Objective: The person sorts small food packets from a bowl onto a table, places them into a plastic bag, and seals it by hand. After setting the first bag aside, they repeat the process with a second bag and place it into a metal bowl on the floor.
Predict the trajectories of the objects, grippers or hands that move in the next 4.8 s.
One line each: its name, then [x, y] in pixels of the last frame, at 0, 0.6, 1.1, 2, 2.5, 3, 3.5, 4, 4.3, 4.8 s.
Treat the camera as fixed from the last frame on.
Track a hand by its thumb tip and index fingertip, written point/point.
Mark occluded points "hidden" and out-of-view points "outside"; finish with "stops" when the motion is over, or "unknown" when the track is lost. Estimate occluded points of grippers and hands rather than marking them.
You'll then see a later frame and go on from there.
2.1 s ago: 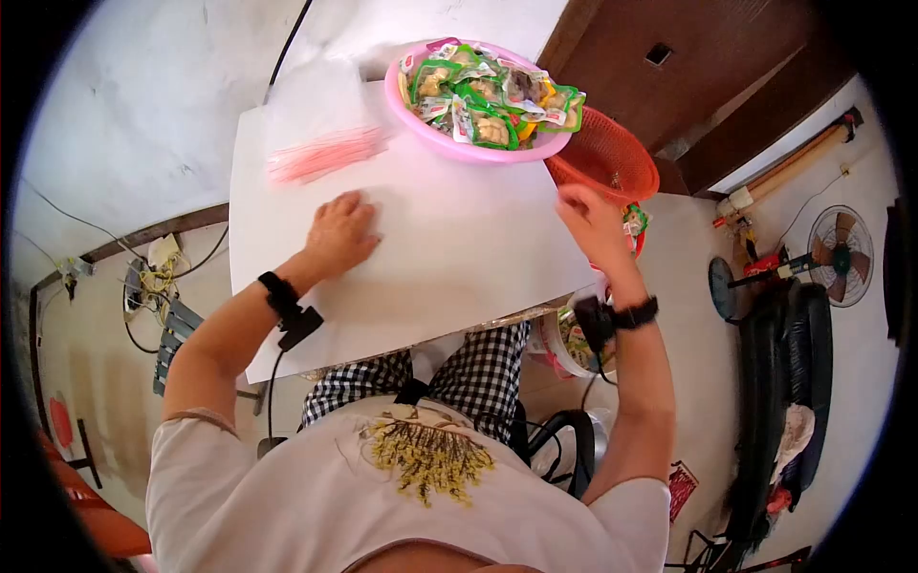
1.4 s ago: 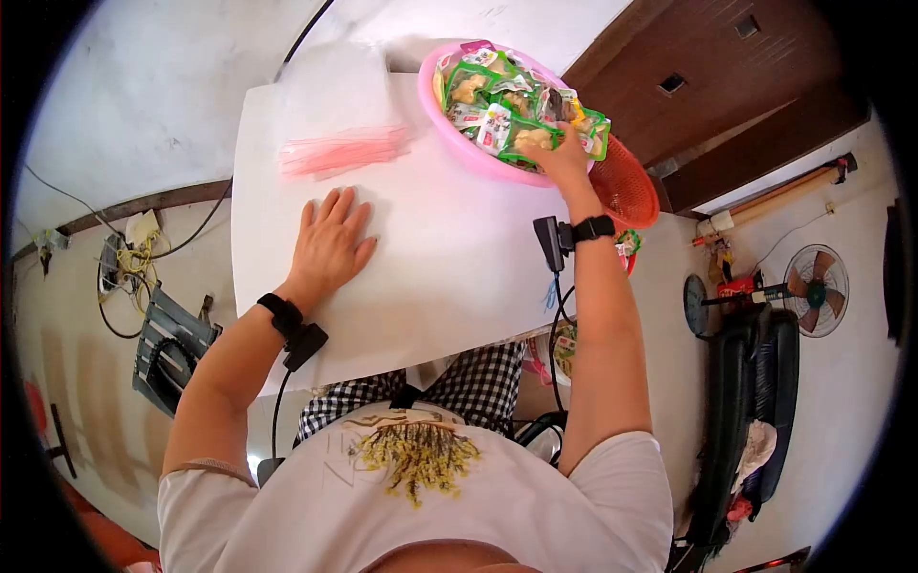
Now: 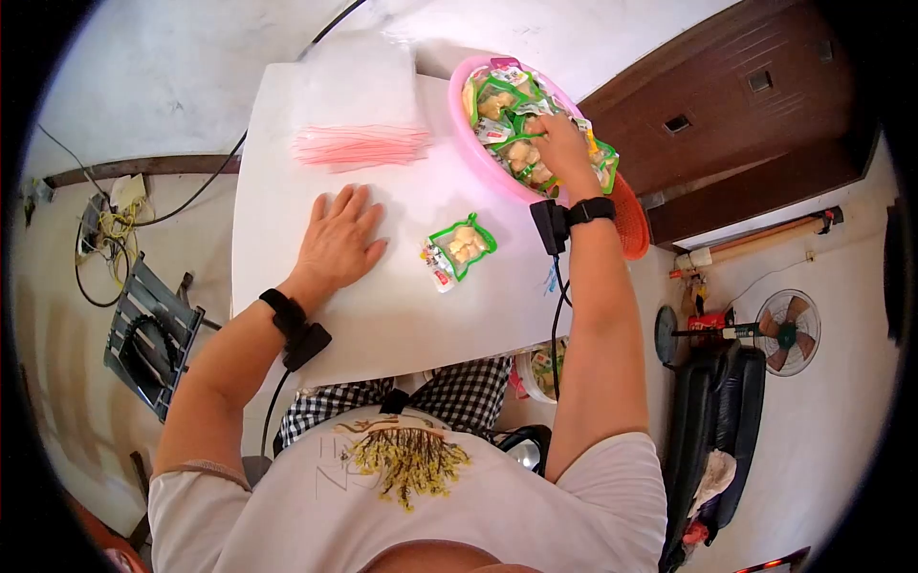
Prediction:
green-edged snack packet: [514, 148] [529, 274] [473, 226] stops
green-edged snack packet: hidden hidden hidden [556, 139] [533, 294] [503, 258] stops
green-edged snack packet: hidden hidden hidden hidden hidden hidden hidden hidden [595, 191] [566, 263]
right hand: [537, 139]/[538, 126] [553, 254]/[555, 247] [512, 141]/[511, 133] [576, 172]/[574, 138] [555, 303]/[544, 295] [540, 241]/[543, 226] [537, 154]/[539, 146] [577, 172]/[574, 166] [609, 207]/[614, 206] [576, 267]/[570, 271]

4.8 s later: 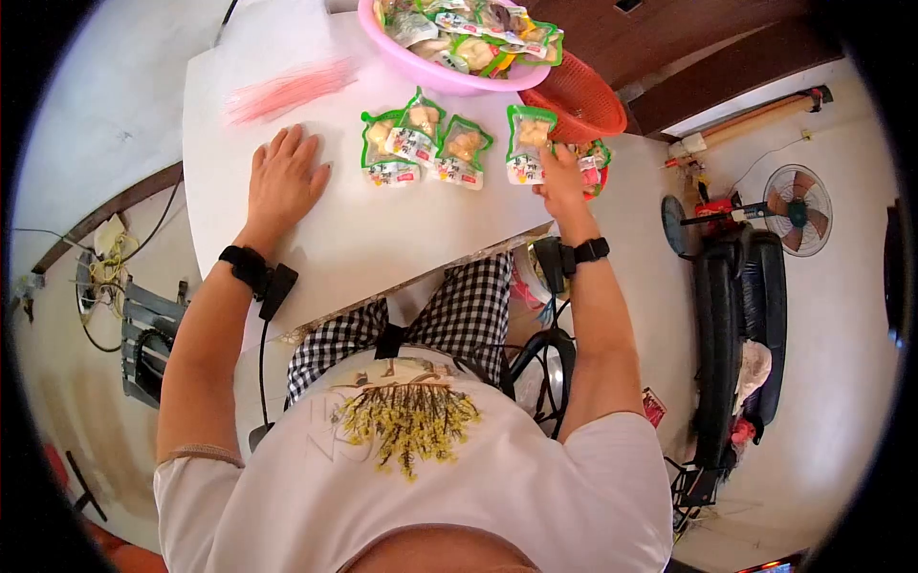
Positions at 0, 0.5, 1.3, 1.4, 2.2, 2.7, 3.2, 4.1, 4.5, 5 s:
green-edged snack packet: [462, 152] [462, 152] [462, 152] [462, 152] [462, 152] [462, 152] [462, 152] [462, 152] [430, 125] [376, 132]
green-edged snack packet: [529, 143] [504, 165] [477, 153] stops
clear zip bag with red seal: [280, 50] [280, 50] [280, 50] [280, 50] [276, 46] [404, 178] [394, 200] [641, 171] [608, 186] [582, 182]
left hand: [320, 169]/[310, 138] [319, 168]/[310, 143] [285, 71]/[283, 61] [288, 67]/[287, 58] [261, 29]/[258, 32] [376, 224]/[354, 226] [374, 253]/[357, 256] [474, 177]/[482, 131] [448, 187]/[460, 149] [473, 170]/[469, 127]
right hand: [541, 144]/[537, 151] [497, 179]/[516, 149] [498, 222]/[512, 186] [507, 228]/[518, 197] [488, 206]/[492, 176] [393, 194]/[396, 189] [414, 240]/[422, 216] [700, 248]/[703, 236] [648, 232]/[650, 217] [630, 219]/[629, 206]

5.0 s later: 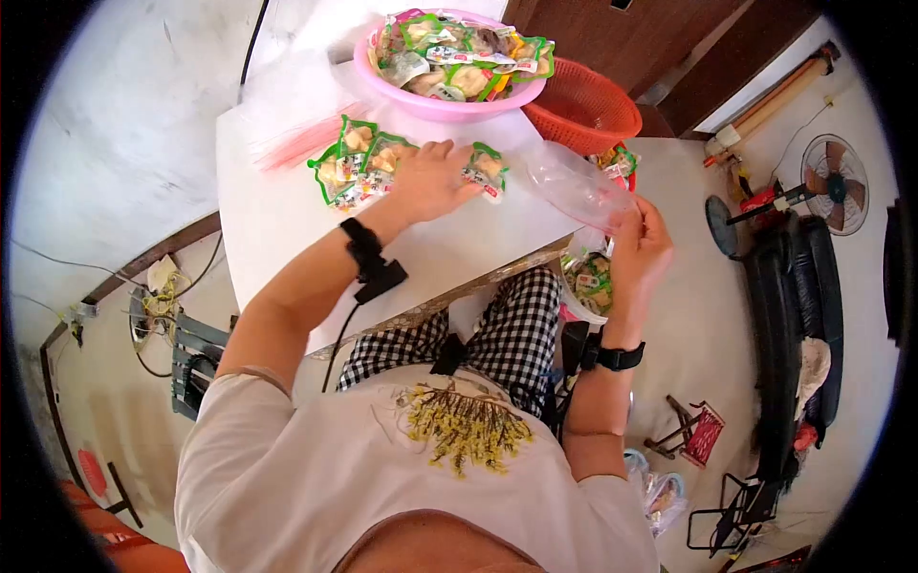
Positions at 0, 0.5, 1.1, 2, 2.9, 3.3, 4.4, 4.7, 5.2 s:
green-edged snack packet: [485, 170] [450, 175] [367, 242] [344, 242] [331, 239] [381, 292] [425, 255] [432, 224] [438, 221]
clear zip bag with red seal: [579, 185] [542, 180] [450, 218] [448, 212] [449, 211] [458, 209] [458, 213] [465, 206] [473, 201]
left hand: [474, 190]/[466, 150] [441, 191]/[440, 179] [339, 261]/[330, 235] [328, 259]/[311, 226] [327, 248]/[305, 220] [374, 303]/[379, 269] [405, 269]/[400, 223] [415, 248]/[405, 206] [414, 260]/[417, 240]
right hand: [633, 214]/[631, 200] [606, 204]/[606, 190] [469, 265]/[474, 258] [471, 263]/[474, 259] [464, 269]/[469, 268] [466, 264]/[473, 265] [459, 275]/[453, 268] [457, 274]/[451, 267] [461, 271]/[458, 265]

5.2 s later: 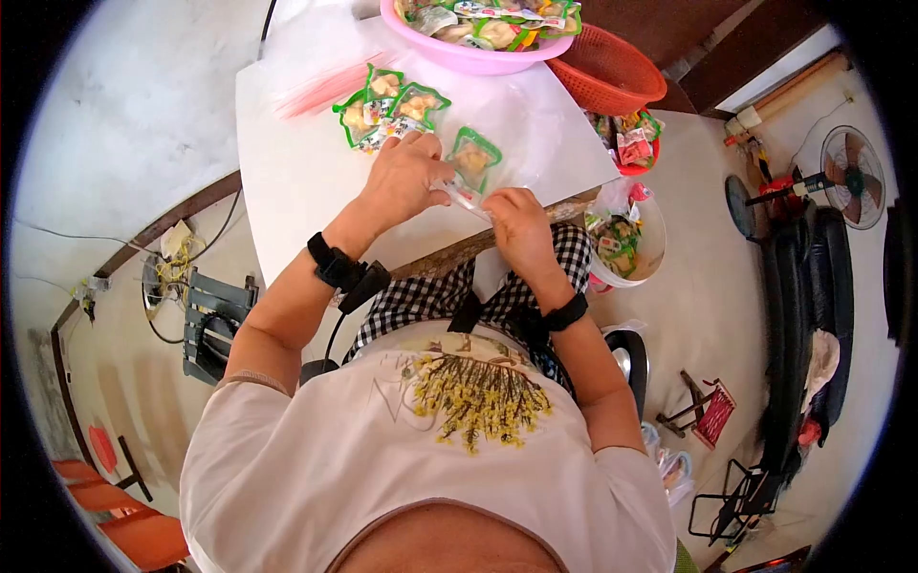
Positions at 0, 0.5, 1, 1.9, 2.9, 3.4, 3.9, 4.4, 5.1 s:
green-edged snack packet: [412, 113] [412, 113] [412, 113] [412, 113] [412, 113] [412, 113] [426, 108] [396, 117] [488, 188]
green-edged snack packet: [469, 163] [480, 154] [491, 133] [510, 112] [505, 104] [492, 112] [497, 113] [504, 114] [511, 118]
left hand: [444, 201]/[447, 180] [453, 189]/[455, 171] [480, 161]/[478, 164] [490, 135]/[492, 126] [504, 144]/[504, 144] [462, 154]/[461, 116] [426, 130]/[410, 107] [388, 127]/[381, 108] [469, 200]/[481, 186]
right hand: [492, 213]/[489, 207] [500, 211]/[495, 204] [501, 207]/[498, 200] [513, 197]/[508, 190] [518, 201]/[516, 195] [494, 218]/[496, 214] [505, 215]/[514, 217] [509, 208]/[517, 211] [514, 204]/[515, 194]

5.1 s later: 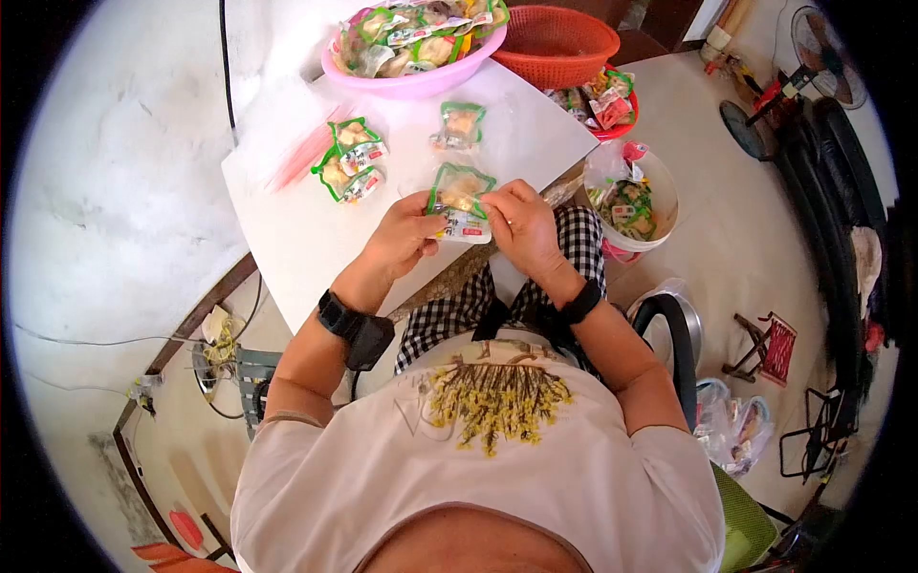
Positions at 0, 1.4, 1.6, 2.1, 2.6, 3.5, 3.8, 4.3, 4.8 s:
green-edged snack packet: [357, 143] [357, 143] [357, 143] [357, 143] [359, 136] [463, 195] [488, 164] [510, 141] [522, 138]
green-edged snack packet: [462, 201] [516, 130] [498, 135] [489, 139] [503, 136] [512, 138] [514, 133] [528, 125] [540, 118]
green-edged snack packet: [459, 129] [471, 122] [462, 123] [458, 127] [466, 125] [473, 122] [474, 119] [478, 115] [491, 116]
clear zip bag with red seal: [470, 148] [481, 148] [473, 153] [467, 164] [472, 162] [481, 157] [483, 151] [485, 149] [493, 144]
left hand: [448, 217]/[457, 201] [496, 160]/[501, 150] [492, 190]/[499, 178] [342, 149]/[330, 150] [352, 137]/[346, 139] [433, 201]/[440, 195] [463, 168]/[471, 165] [494, 136]/[489, 113] [511, 148]/[507, 128]
right hand: [491, 207]/[489, 198] [499, 214]/[497, 206] [494, 213]/[492, 205] [492, 217]/[489, 212] [494, 220]/[494, 216] [494, 201]/[494, 192] [492, 203]/[490, 192] [489, 214]/[487, 206] [496, 209]/[496, 205]

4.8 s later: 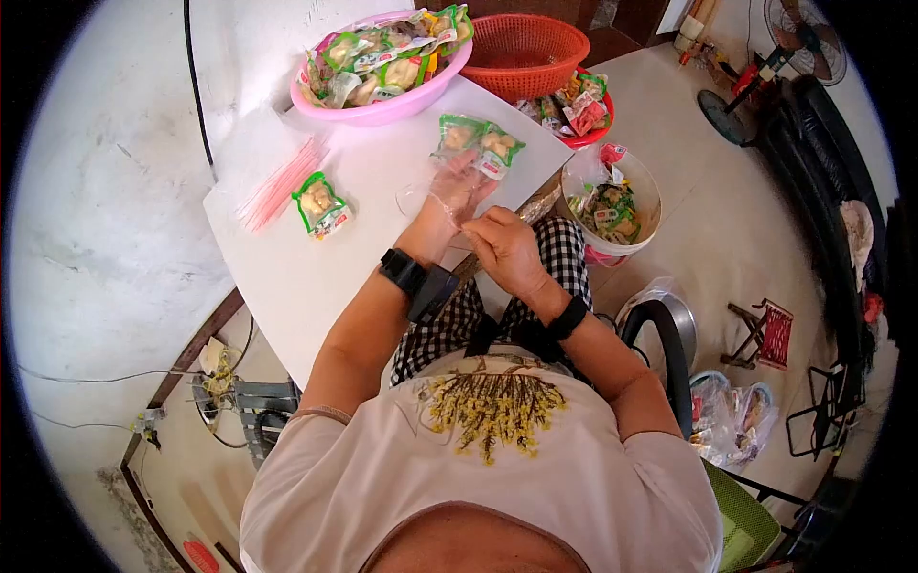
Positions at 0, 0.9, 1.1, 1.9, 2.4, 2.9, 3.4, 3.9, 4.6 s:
green-edged snack packet: [321, 205] [318, 204] [323, 192] [429, 218] [457, 158] [454, 154] [462, 146] [453, 144] [436, 154]
green-edged snack packet: [492, 158] [470, 169] [473, 166] [480, 160] [489, 156] [488, 156] [491, 156] [487, 157] [479, 168]
green-edged snack packet: [503, 142] [485, 148] [488, 149] [496, 147] hidden hidden hidden hidden hidden
green-edged snack packet: [458, 140] [440, 148] [441, 147] [449, 141] [452, 127] [451, 124] hidden hidden hidden
clear zip bag with red seal: [462, 169] [447, 184] [450, 185] [452, 173] [453, 165] [452, 171] [451, 171] [450, 172] [442, 186]
left hand: [482, 169]/[478, 148] [325, 216]/[303, 219] [327, 203]/[313, 207] [410, 232]/[422, 213] [446, 165]/[448, 142] [442, 176]/[445, 165] [446, 161]/[452, 148] [450, 170]/[447, 153] [374, 246]/[391, 229]
right hand: [470, 235]/[469, 231] [473, 225]/[470, 220] [473, 226]/[472, 221] [471, 210]/[468, 203] [465, 220]/[460, 212] [461, 226]/[456, 218] [461, 225]/[459, 218] [462, 228]/[461, 223] [463, 250]/[455, 238]

